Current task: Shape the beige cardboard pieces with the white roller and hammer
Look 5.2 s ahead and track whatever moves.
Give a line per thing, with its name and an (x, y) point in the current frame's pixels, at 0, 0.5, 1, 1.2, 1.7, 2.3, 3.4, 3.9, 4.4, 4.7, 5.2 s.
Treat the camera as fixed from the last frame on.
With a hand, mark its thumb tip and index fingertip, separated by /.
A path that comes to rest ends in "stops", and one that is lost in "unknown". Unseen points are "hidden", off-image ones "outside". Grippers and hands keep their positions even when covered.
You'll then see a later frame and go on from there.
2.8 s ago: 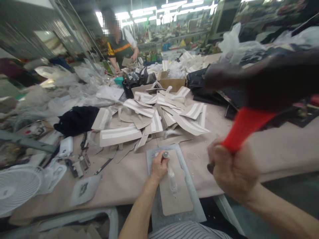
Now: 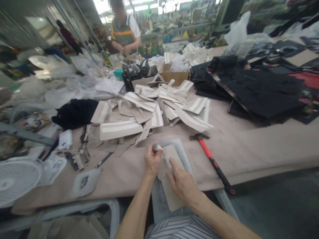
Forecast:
white roller tool with metal tip: (157, 147) (161, 149) (164, 150) (165, 150) (166, 151) (166, 151) (147, 146) (149, 148) (158, 153) (152, 155) (155, 145)
claw hammer with red and black handle: (212, 160) (212, 160) (211, 161) (200, 152) (229, 131) (206, 149) (215, 158) stops
beige cardboard piece with handle: (172, 177) (176, 178) (176, 178) (176, 178) (176, 178) (176, 178) (173, 161) (173, 163) (178, 153) (182, 148) (173, 171)
left hand: (162, 149)/(159, 145) (166, 150)/(165, 148) (167, 152)/(167, 149) (168, 153)/(169, 150) (168, 153)/(169, 150) (168, 154)/(169, 151) (152, 147)/(148, 144) (154, 148)/(151, 147) (164, 153)/(160, 151) (157, 154)/(154, 153) (159, 146)/(157, 143)
right hand: (169, 173)/(170, 159) (197, 155)/(199, 151) (204, 156)/(205, 158) (196, 154)/(200, 161) (213, 141)/(210, 145) (202, 154)/(201, 148) (169, 156)/(172, 152) (177, 154)/(174, 147) unknown

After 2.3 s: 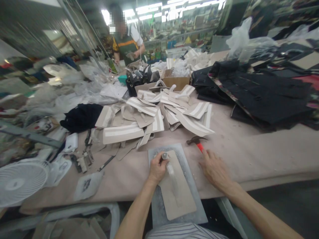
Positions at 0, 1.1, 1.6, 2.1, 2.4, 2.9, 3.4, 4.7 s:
white roller tool with metal tip: (165, 157) (146, 152) (148, 154) (158, 158) (152, 160) (154, 151) (163, 150) (167, 152)
claw hammer with red and black handle: (205, 155) (214, 165) (214, 165) (214, 165) (214, 165) (214, 165) (214, 165) (244, 121)
beige cardboard piece with handle: (175, 185) (173, 167) (172, 169) (177, 159) (180, 154) (172, 178) (175, 181) (175, 179)
left hand: (167, 160)/(168, 156) (151, 152)/(147, 149) (153, 154)/(151, 152) (162, 159)/(159, 156) (156, 160)/(153, 158) (158, 151)/(156, 149) (167, 151)/(167, 149) (169, 155)/(171, 152)
right hand: (201, 160)/(201, 154) (168, 162)/(171, 158) (175, 160)/(173, 153) unknown

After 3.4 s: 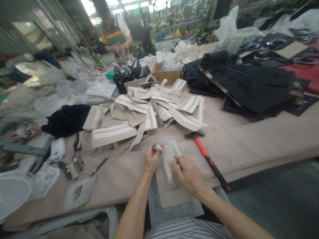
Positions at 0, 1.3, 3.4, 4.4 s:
white roller tool with metal tip: (157, 147) (162, 149) (152, 150) (154, 158)
claw hammer with red and black handle: (208, 158) (237, 112) hidden (201, 155)
beige cardboard piece with handle: hidden hidden (147, 116) (169, 176)
left hand: (161, 148)/(161, 147) (163, 152)/(165, 149) (155, 151)/(155, 149) (158, 158)/(156, 155)
right hand: (175, 163)/(174, 158) (208, 135)/(206, 137) (148, 113)/(149, 118) (173, 147)/(166, 142)

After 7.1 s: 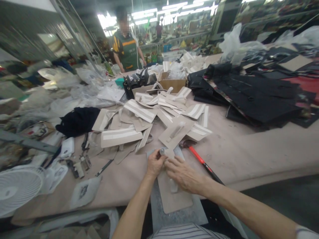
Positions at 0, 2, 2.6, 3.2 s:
claw hammer with red and black handle: (203, 163) (200, 169) (194, 162) (189, 156)
right hand: (174, 175)/(168, 173) (193, 158)/(196, 164) unknown

